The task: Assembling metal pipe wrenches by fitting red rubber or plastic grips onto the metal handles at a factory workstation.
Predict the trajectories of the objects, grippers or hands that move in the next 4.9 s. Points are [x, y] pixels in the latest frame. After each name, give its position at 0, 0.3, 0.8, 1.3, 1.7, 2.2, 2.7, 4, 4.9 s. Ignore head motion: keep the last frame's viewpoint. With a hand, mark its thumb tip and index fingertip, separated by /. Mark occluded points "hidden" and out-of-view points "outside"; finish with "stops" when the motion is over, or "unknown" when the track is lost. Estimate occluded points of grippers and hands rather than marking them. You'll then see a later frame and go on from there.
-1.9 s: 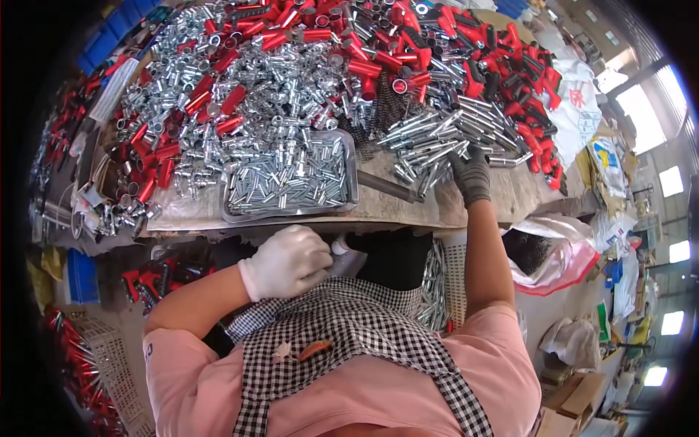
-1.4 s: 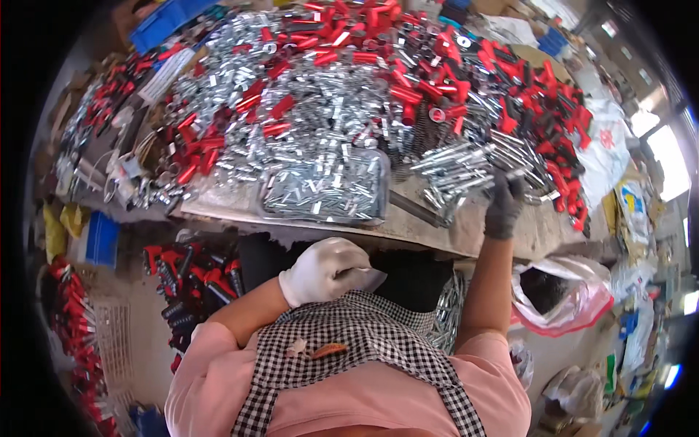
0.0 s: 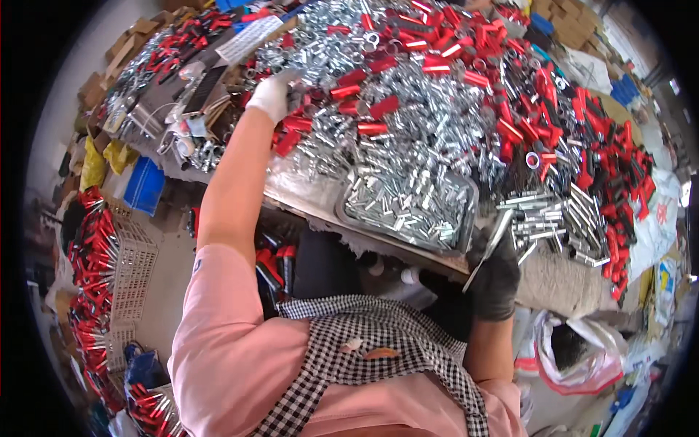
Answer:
slim steel piston rod: [494, 241] [435, 262] hidden hidden hidden hidden hidden hidden hidden
slotted steel inner tube: hidden [337, 159] [432, 287] [488, 259] [440, 285] [398, 292] [396, 277] [469, 237] [468, 233]
left hand: [288, 86]/[291, 87] [346, 169]/[348, 146] [440, 309]/[430, 290] [447, 194]/[445, 179] [416, 262]/[419, 240] [384, 305]/[394, 287] [379, 287]/[388, 267] [550, 146]/[547, 137] [559, 142]/[552, 154]
right hand: [480, 246]/[481, 228] [431, 276]/[430, 254] [422, 311]/[434, 259] [482, 296]/[480, 277] [461, 304]/[456, 282] [393, 310]/[403, 269] [392, 291]/[398, 262] [468, 254]/[474, 230] [466, 251]/[474, 237]

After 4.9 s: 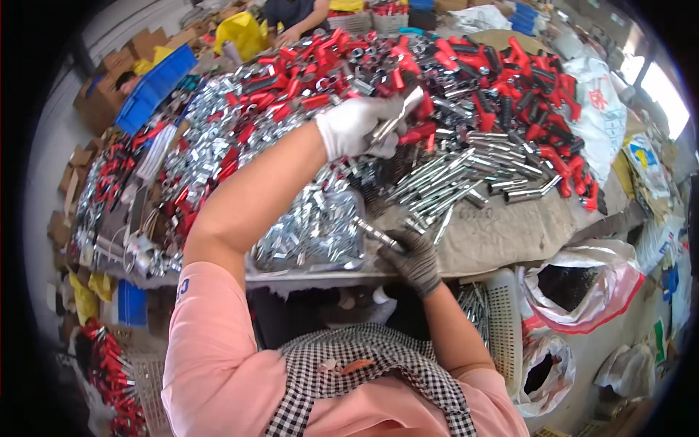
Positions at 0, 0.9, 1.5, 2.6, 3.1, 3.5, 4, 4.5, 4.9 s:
slotted steel inner tube: [377, 235] [357, 296] hidden hidden hidden hidden hidden hidden hidden
wide steel outer barrel: [395, 117] [292, 298] [328, 320] [342, 297] [336, 306] [348, 267] [342, 268] [313, 291] [323, 291]
red cylindrical sleeve: hidden hidden hidden hidden hidden hidden [207, 192] [256, 268] [278, 261]
left hand: [399, 106]/[403, 120] [280, 316]/[279, 289] [323, 329]/[327, 313] [324, 303]/[323, 297] [327, 319]/[326, 294] [285, 252]/[277, 208] [206, 199]/[203, 185] [251, 270]/[253, 248] [270, 261]/[279, 234]
right hand: [382, 251]/[386, 236] [367, 310]/[367, 289] [336, 336]/[331, 305] [350, 309]/[344, 282] [359, 316]/[345, 292] [364, 300]/[359, 279] [355, 300]/[351, 282] [331, 321]/[324, 303] [334, 321]/[332, 302]

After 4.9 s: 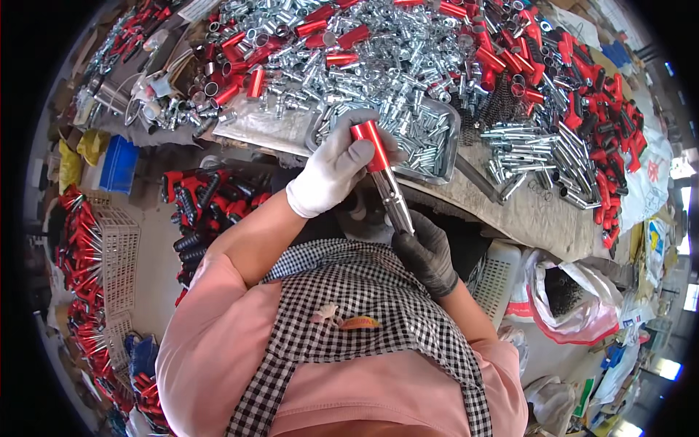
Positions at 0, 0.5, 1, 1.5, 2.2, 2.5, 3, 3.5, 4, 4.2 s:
wide steel outer barrel: [393, 200] [384, 198] [360, 249] hidden hidden hidden hidden [337, 199] [323, 264] [329, 265]
red cylindrical sleeve: [370, 146] [377, 152] [372, 202] [385, 198] [408, 189] [394, 166] [396, 176] [395, 216] [378, 266] [383, 271]
dark coil spring: hidden hidden hidden [476, 139] [449, 187] [419, 163] [427, 175] [424, 221] hidden hidden
red and black pistol grip: hidden hidden hidden hidden hidden [574, 67] [558, 78] [480, 226] [446, 262] [448, 264]
left hand: [369, 143]/[378, 116] [364, 120]/[387, 123] [392, 192]/[404, 183] [390, 229]/[384, 223] [406, 202]/[403, 189] [403, 185]/[399, 166] [402, 193]/[405, 167] [373, 214]/[373, 202] [350, 293]/[346, 282] [358, 291]/[354, 279]
right hand: [400, 238]/[393, 214] [392, 224]/[383, 194] [465, 137]/[477, 130] [477, 160]/[479, 142] [447, 200]/[445, 153] [552, 87]/[544, 61] [554, 86]/[558, 76] [471, 249]/[462, 210] [438, 279]/[415, 275] [435, 287]/[414, 285]

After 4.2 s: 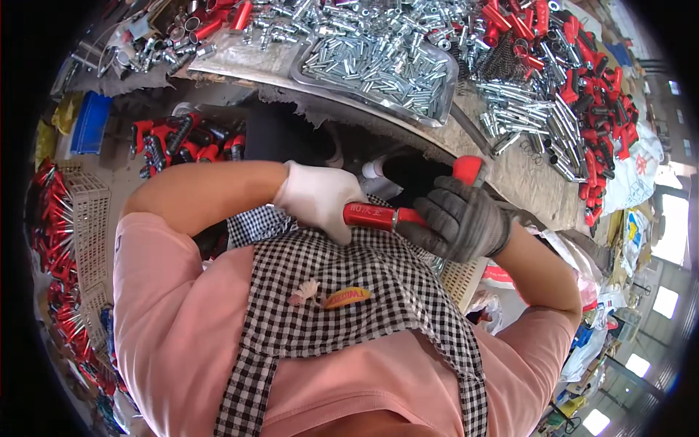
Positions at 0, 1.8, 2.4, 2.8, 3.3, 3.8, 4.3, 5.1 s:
wide steel outer barrel: [309, 208] [314, 123] [320, 174] [340, 50] [257, 61] [312, 146] [339, 140] [341, 128]
red cylindrical sleeve: [369, 215] [372, 163] [366, 182] [386, 121] [318, 155] hidden hidden hidden
red and black pistol grip: [446, 210] [414, 201] [422, 199] [421, 175] [357, 204] [256, 196] [246, 198] [248, 186]
left hand: [341, 237]/[336, 225] [347, 147]/[339, 138] [337, 196]/[329, 181] [303, 47]/[300, 13] [280, 21]/[253, 70] [289, 198]/[291, 196] [357, 149]/[369, 138] [351, 139]/[363, 144]
right hand: [426, 237]/[405, 232] [395, 207]/[392, 181] [400, 204]/[398, 180] [391, 183]/[406, 141] [319, 230]/[324, 154] [388, 73]/[417, 59] [390, 79]/[416, 61] [374, 122]/[332, 89]

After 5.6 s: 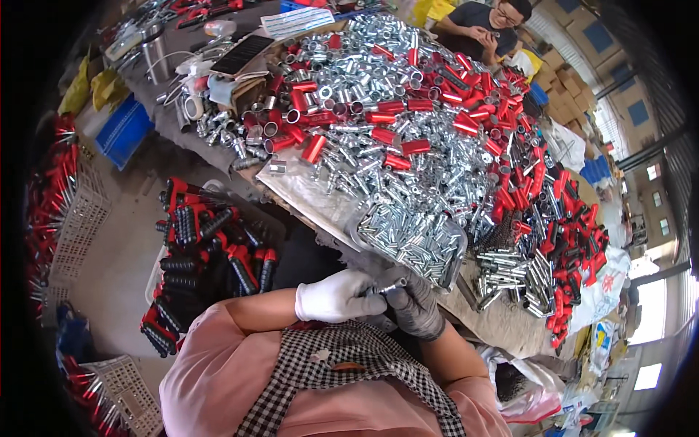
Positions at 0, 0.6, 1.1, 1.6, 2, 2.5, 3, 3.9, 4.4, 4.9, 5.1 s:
wide steel outer barrel: [367, 293] [348, 274] [356, 277] [364, 286] [375, 317] [373, 316] [374, 325] [382, 313] [376, 320] [347, 279] [352, 276]
red cylindrical sleeve: hidden hidden hidden hidden hidden hidden hidden hidden hidden [354, 318] [379, 306]
red and black pistol grip: hidden hidden hidden hidden hidden hidden hidden hidden hidden [369, 330] [405, 334]
narrow steel nozzle: [391, 286] [365, 265] [373, 269] [385, 279] [421, 309] [424, 310] [421, 329] [402, 301] [396, 319] [341, 225] [318, 229]
steel threaded end cap: hidden hidden hidden [398, 260] [405, 310] [405, 313] [405, 329] [393, 305] [386, 319] [343, 245] [329, 243]
left hand: [384, 307]/[395, 282] [368, 286]/[372, 262] [374, 290]/[379, 264] [377, 308]/[376, 287] [392, 335]/[388, 316] [393, 335]/[387, 315] [389, 347]/[387, 324] [367, 322]/[381, 289] [378, 325]/[391, 306] [368, 277]/[370, 281] [348, 250]/[356, 258]
right hand: [386, 307]/[378, 277] [351, 97]/[366, 79] [334, 96]/[337, 91] [406, 266]/[404, 258] [400, 330]/[400, 302] [424, 330]/[435, 284] [411, 344]/[417, 315] [371, 303]/[365, 293] [373, 361]/[360, 334] [362, 348]/[384, 279] [388, 347]/[396, 307]

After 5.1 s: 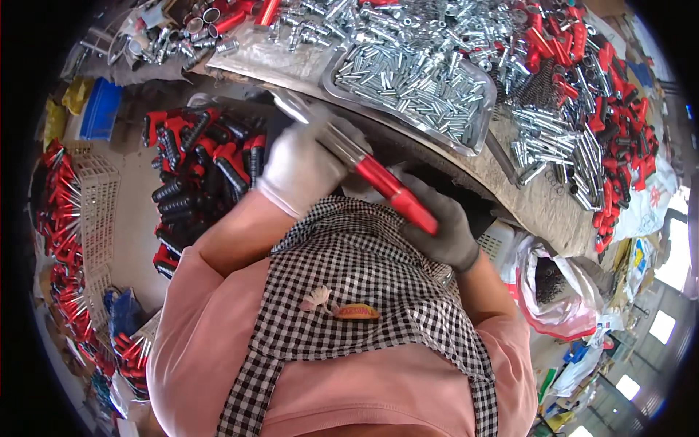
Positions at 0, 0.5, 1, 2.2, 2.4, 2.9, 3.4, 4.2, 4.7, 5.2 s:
wide steel outer barrel: [336, 142] hidden hidden [384, 165] [374, 173] [260, 129] hidden hidden hidden hidden
red cylindrical sleeve: [378, 177] hidden hidden [405, 181] [404, 200] [300, 165] hidden hidden hidden hidden
red and black pistol grip: [417, 214] [413, 217] hidden [424, 204] [433, 224] [351, 233] [133, 236] hidden hidden hidden
steel threaded end cap: [296, 108] hidden hidden hidden hidden [205, 99] hidden hidden hidden hidden
left hand: [323, 111]/[337, 119] [419, 184]/[426, 189] [363, 197]/[372, 199] [403, 181]/[404, 169] [351, 120]/[375, 123] [215, 122]/[269, 118] [145, 231]/[148, 232] [165, 209]/[167, 215] [199, 150]/[189, 144] [387, 185]/[383, 180]
right hand: [399, 232]/[404, 177] [411, 201]/[407, 198] [417, 157]/[414, 162] [420, 218]/[415, 199] [424, 231]/[413, 211] [358, 173]/[331, 189] [333, 178]/[325, 170] [373, 182]/[376, 176] [354, 184]/[356, 177] [363, 197]/[366, 185]

